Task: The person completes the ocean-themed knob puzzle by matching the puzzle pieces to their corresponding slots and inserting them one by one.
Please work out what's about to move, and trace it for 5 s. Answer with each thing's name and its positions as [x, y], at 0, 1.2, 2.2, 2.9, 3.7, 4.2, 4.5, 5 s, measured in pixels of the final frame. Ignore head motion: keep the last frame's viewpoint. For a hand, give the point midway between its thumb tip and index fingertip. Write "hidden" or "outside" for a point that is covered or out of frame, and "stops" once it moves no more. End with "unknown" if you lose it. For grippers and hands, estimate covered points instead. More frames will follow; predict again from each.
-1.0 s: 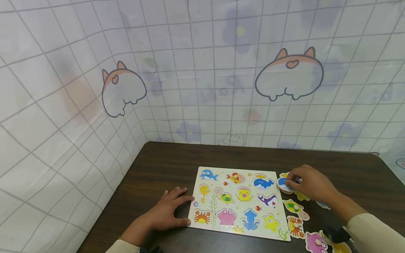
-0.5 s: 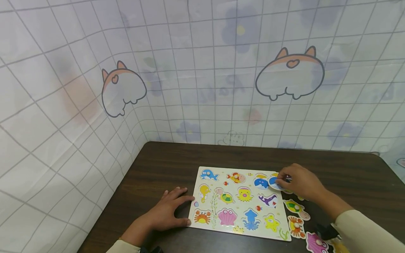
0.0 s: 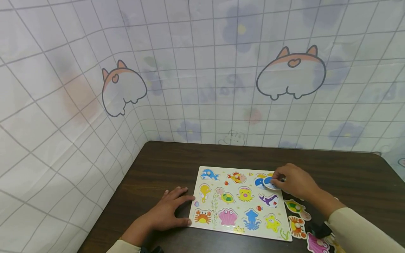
blue whale puzzle piece: [271, 183] [261, 182] [260, 181] [264, 181] stops
right hand: [269, 180] [259, 180] [259, 181] [271, 183] [294, 188] [306, 195] [311, 200] [320, 210]

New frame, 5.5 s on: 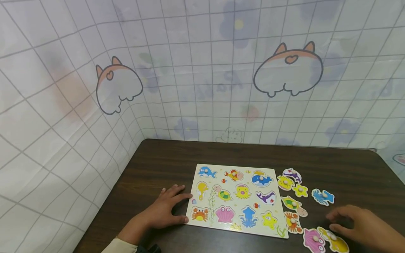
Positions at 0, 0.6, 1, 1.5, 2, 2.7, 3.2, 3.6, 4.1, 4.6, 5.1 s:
yellow seahorse puzzle piece: [333, 240] [333, 239] [332, 235] [329, 230] [326, 224] [326, 222] [319, 214] [307, 206] [296, 200] [286, 197] [276, 193]
right hand: [322, 220] [326, 234] [326, 231] [322, 226] [322, 223] [321, 222] [313, 214] [303, 206] [292, 201] [283, 198] [273, 193]

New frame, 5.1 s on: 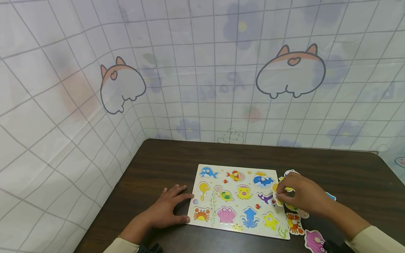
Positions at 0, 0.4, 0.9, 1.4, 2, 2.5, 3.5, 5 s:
yellow seahorse puzzle piece: [278, 194] [271, 192] [262, 188] [254, 188] [245, 188] [237, 187] [224, 189] [207, 191]
right hand: [274, 194] [268, 192] [258, 189] [250, 187] [242, 186] [234, 186] [221, 186] [205, 186]

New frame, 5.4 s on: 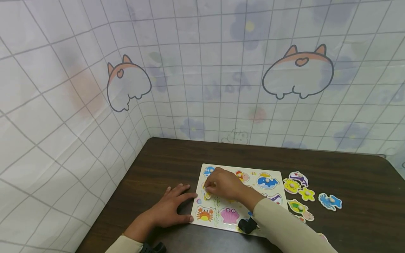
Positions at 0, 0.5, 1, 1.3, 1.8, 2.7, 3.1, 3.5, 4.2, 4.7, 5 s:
right hand: [206, 186] [203, 188] [204, 189] [208, 189] [222, 192] [245, 193] [259, 193] [278, 195] [293, 204] [296, 204] [297, 201]

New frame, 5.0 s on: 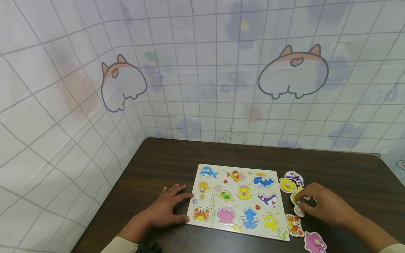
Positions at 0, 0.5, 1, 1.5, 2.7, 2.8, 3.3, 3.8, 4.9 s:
green turtle puzzle piece: [297, 200] [293, 200] [281, 196] [270, 194] [245, 192] [243, 192] [236, 192] [231, 192] [222, 193]
right hand: [293, 200] [287, 198] [277, 196] [267, 195] [244, 193] [242, 193] [234, 192] [229, 192] [221, 192]

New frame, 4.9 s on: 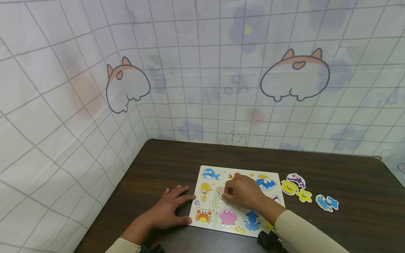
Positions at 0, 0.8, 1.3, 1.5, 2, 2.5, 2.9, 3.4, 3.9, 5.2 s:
yellow octopus puzzle piece: [289, 188] [289, 188] [289, 188] [289, 188] [289, 188] [289, 188] [289, 187] [289, 187] [288, 187] [271, 190]
right hand: [223, 194] [223, 195] [232, 194] [239, 194] [258, 190] [274, 186] [281, 185] [282, 185] [283, 186] [266, 188]

